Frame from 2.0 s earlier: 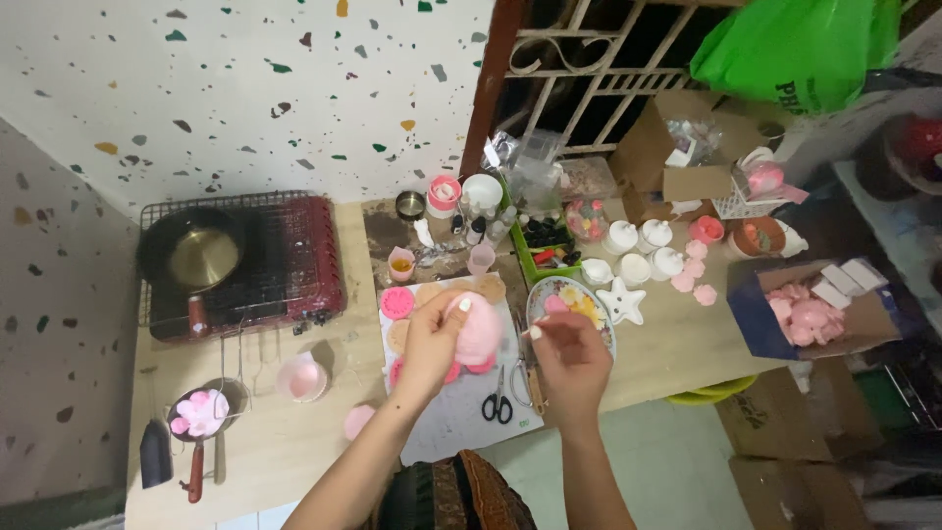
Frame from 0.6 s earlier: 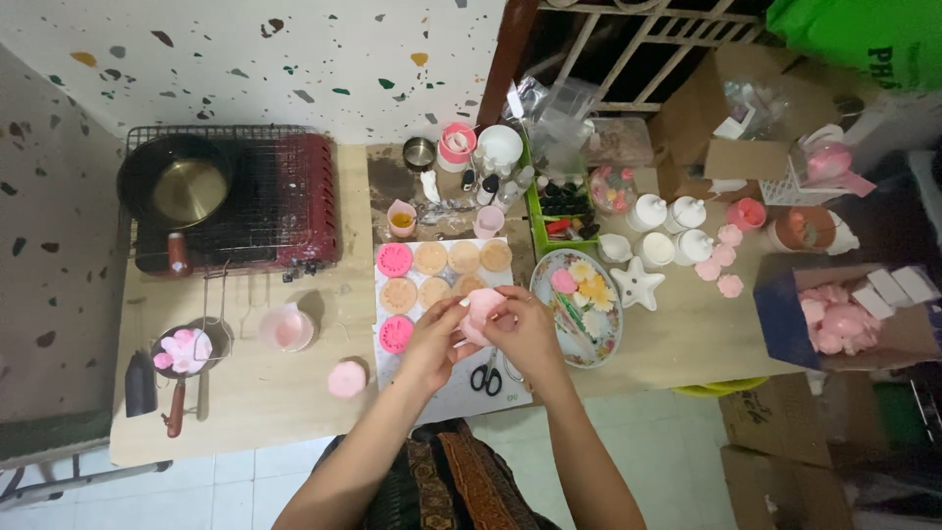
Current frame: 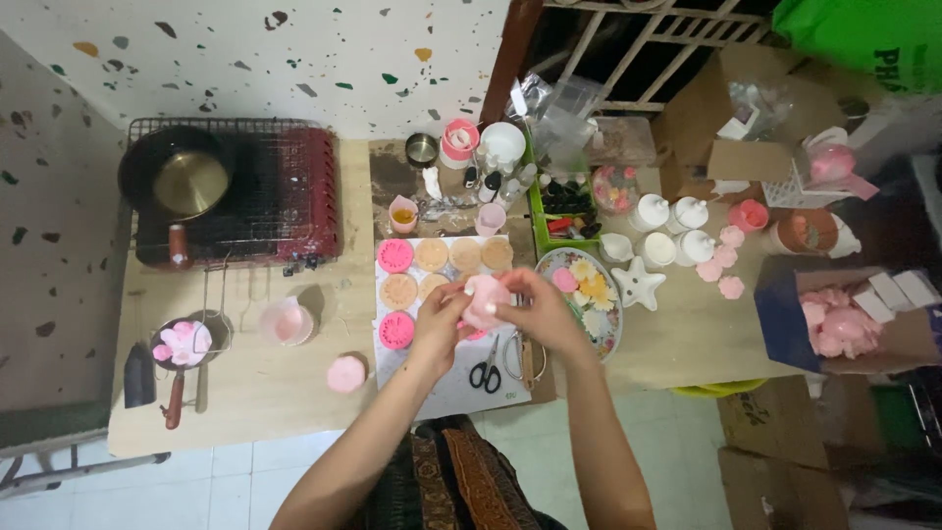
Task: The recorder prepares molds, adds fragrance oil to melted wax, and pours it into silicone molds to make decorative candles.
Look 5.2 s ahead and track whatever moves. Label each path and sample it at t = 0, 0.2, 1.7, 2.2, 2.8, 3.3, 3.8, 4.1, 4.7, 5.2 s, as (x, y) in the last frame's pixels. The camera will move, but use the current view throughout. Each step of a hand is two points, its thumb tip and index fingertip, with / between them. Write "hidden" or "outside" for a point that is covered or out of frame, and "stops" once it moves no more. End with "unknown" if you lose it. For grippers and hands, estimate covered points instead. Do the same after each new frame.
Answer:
pale pink silicone mold: (484, 300) (490, 294) (499, 279) stops
pale pink silicone mold: (346, 372) (346, 372) (346, 372) (346, 372) (346, 372) (346, 372) (346, 372) (318, 361) (336, 376) (325, 377)
black-handled scissors: (486, 370) (486, 370) (487, 359) (498, 352) (506, 347) (489, 345) stops
large metal shears: (527, 358) (527, 358) (522, 321) (539, 326) (541, 328) (530, 331) (518, 334) (510, 336) stops
translucent pink pouring cup: (287, 321) (287, 321) (287, 321) (287, 321) (287, 321) (287, 321) (287, 321) (287, 321) (291, 329) (328, 313)
left hand: (464, 295)/(463, 284) (474, 286)/(470, 275) (472, 390)/(477, 364) (487, 387)/(499, 354) (505, 376)/(498, 351) (387, 408)/(379, 399) (310, 396)/(319, 386) (324, 322)/(339, 319) (286, 355)/(247, 323) (311, 331)/(284, 295)
right hand: (493, 306)/(497, 297) (482, 323)/(493, 259) (509, 352)/(523, 354) (529, 367)/(549, 344) (536, 346)/(545, 343) (520, 331)/(538, 310) (416, 294)/(430, 269) (320, 334)/(312, 310) (334, 330)/(336, 311) (315, 347)/(317, 340)

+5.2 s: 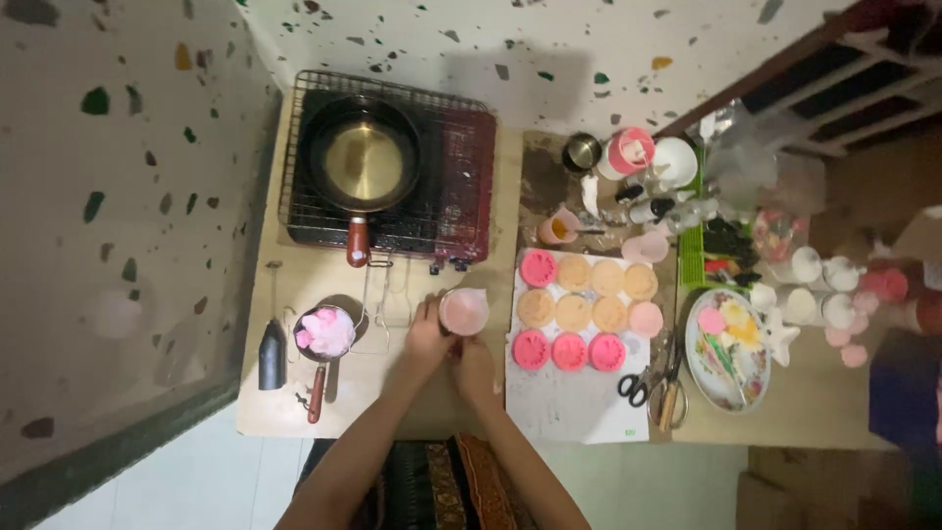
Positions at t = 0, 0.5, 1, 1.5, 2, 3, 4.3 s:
pale pink silicone mold: (469, 383) (466, 386) (615, 398) (592, 389) stops
translucent pink pouring cup: (464, 311) (483, 307) (477, 292) stops
thin metal stirring spoon: (587, 230) (587, 230) (587, 230) (587, 230) (576, 215) (572, 214) (578, 206)
left hand: (457, 332)/(437, 290) (467, 334)/(452, 303) (428, 372)/(423, 359) (444, 340)/(479, 349) (323, 380)/(333, 373) (313, 350)/(337, 367) (269, 363)/(286, 358)
right hand: (458, 349)/(459, 341) (451, 394)/(474, 355) (597, 392)/(626, 393) (444, 392)/(442, 357) (577, 209)/(575, 211) (566, 212)/(566, 208) (584, 203)/(595, 199)

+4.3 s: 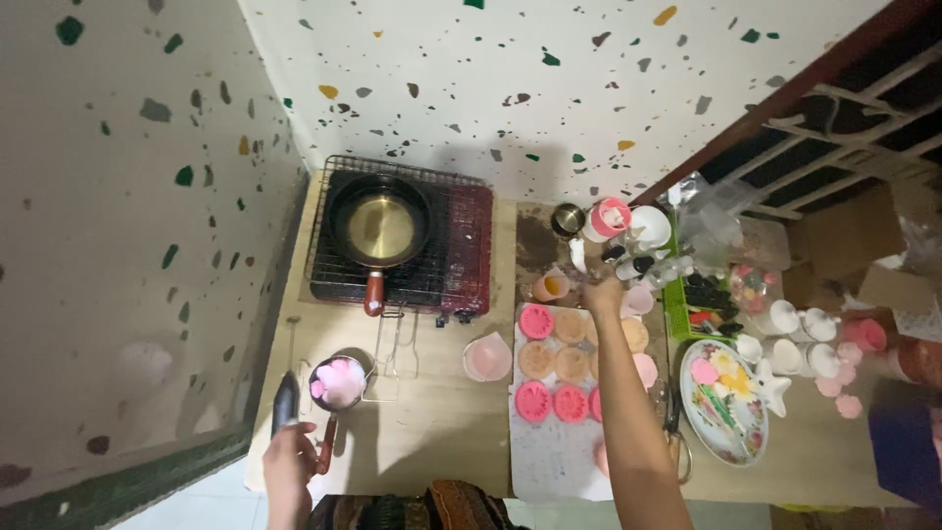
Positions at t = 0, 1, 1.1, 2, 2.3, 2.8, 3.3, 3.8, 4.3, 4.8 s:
small pan of pink wax pieces: (337, 383) (339, 379) (335, 386) (389, 227) (380, 219) stops
black saucepan of melted wax: (378, 222) (388, 217) (393, 217) (477, 199) (492, 201) (528, 219) (535, 216) (524, 208) stops
left hand: (297, 430)/(312, 426) (334, 439)/(333, 446) (332, 449)/(329, 456) (386, 285)/(380, 299) (386, 280)/(360, 278) (469, 336)/(467, 336) (453, 329)/(472, 333) (459, 325)/(474, 330) (476, 336)/(471, 334) (482, 388)/(467, 348)
right hand: (583, 281)/(593, 278) (372, 281)/(376, 291) (384, 281)/(390, 293) (480, 269)/(484, 281) (501, 276)/(503, 284) (537, 294)/(542, 277) (544, 291)/(542, 295) stops

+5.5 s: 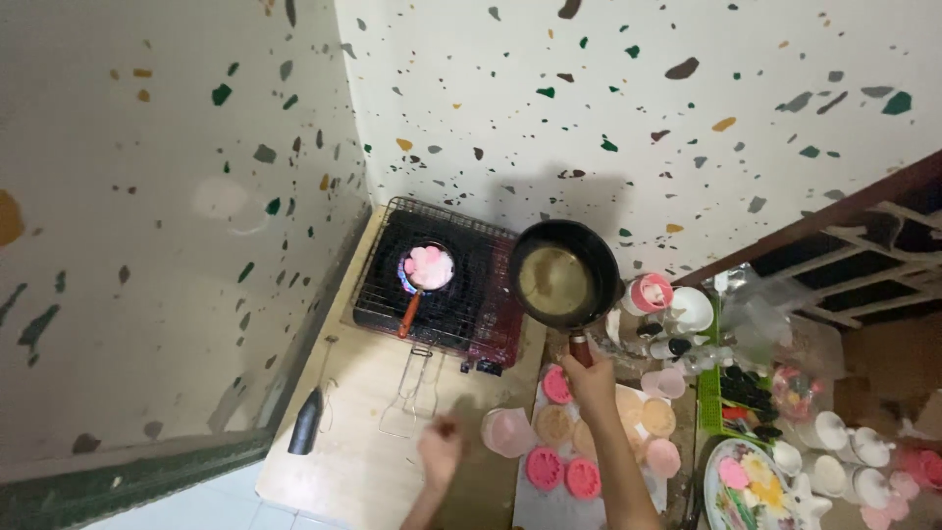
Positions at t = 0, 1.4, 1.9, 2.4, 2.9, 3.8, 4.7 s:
black saucepan of melted wax: (565, 274) (554, 271) (570, 275) (564, 272) (553, 264) (507, 257) (496, 252)
left hand: (454, 422)/(457, 419) (462, 390)/(469, 399) (491, 381)/(480, 379) (450, 396)/(441, 395) (412, 337)/(404, 333) (448, 429)/(439, 421) (412, 343)/(394, 324)
right hand: (563, 355)/(564, 354) (557, 351)/(561, 353) (571, 355)/(573, 361) (567, 353)/(570, 359) (554, 341)/(558, 352) (514, 328)/(517, 336) (500, 321)/(506, 330)

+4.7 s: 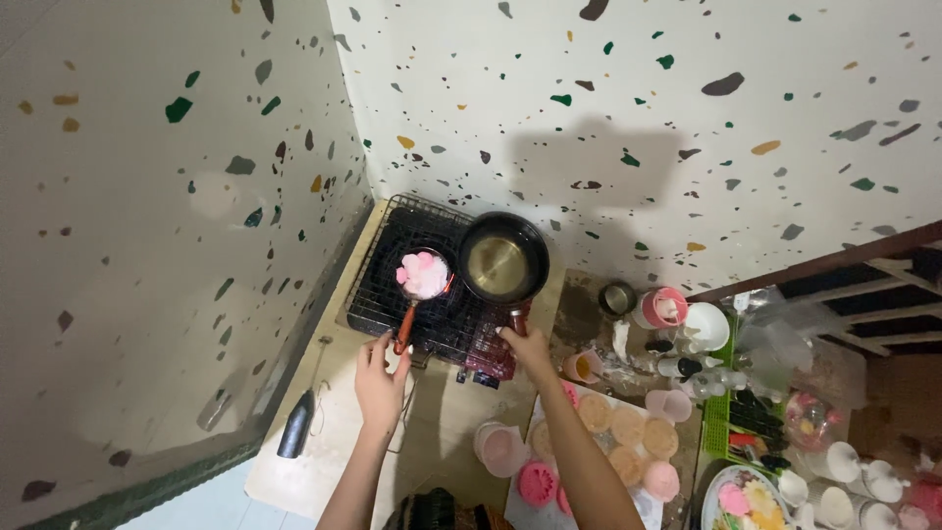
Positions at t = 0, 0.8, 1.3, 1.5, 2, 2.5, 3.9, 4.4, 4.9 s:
left hand: (406, 353)/(389, 331) (401, 359)/(383, 338) (396, 364)/(378, 345) (389, 369)/(372, 351) (330, 385)/(316, 368) (367, 444)/(358, 410) (556, 435)/(554, 413) (568, 389)/(572, 356) (588, 384)/(587, 365)
right hand: (501, 330)/(507, 338) (501, 336)/(512, 334) (504, 341)/(514, 338) (510, 346)/(520, 343) (534, 412)/(538, 397) (600, 400)/(619, 394) (594, 379)/(593, 375) (614, 380)/(613, 375) (624, 383)/(623, 376)

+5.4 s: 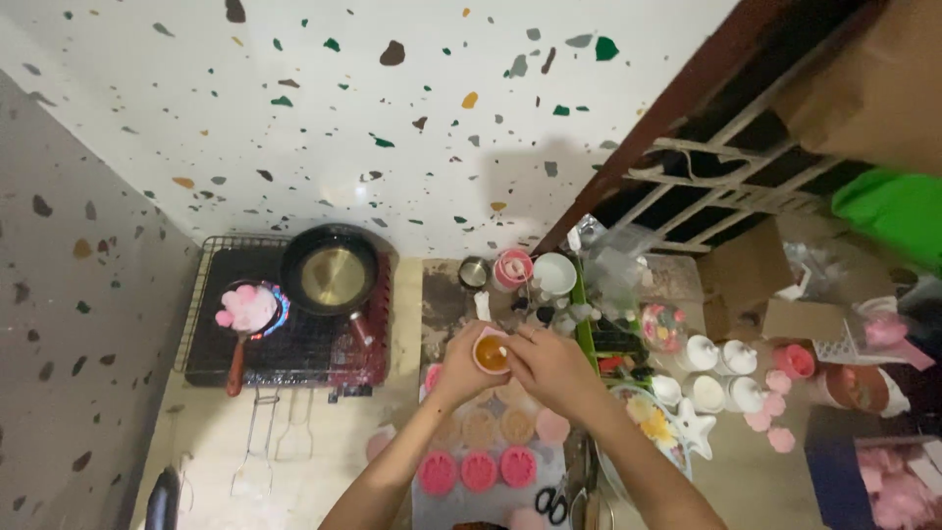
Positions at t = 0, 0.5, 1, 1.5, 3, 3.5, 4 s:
small cup of yellow fragrance oil: (492, 352) (502, 418) (515, 452) (522, 458) (550, 455) hidden hidden
thin metal stirring spoon: (506, 349) (517, 435) (533, 478) (545, 483) (577, 451) (585, 401) (590, 374)
left hand: (510, 371)/(501, 336) (527, 443)/(518, 403) (542, 471)/(529, 434) (550, 475)/(536, 440) (570, 470)/(558, 439) outside outside
right hand: (509, 361)/(499, 340) (520, 451)/(518, 439) (541, 493)/(528, 470) (550, 496)/(533, 465) (680, 470)/(661, 456) (622, 472)/(612, 467) (619, 393)/(616, 396)

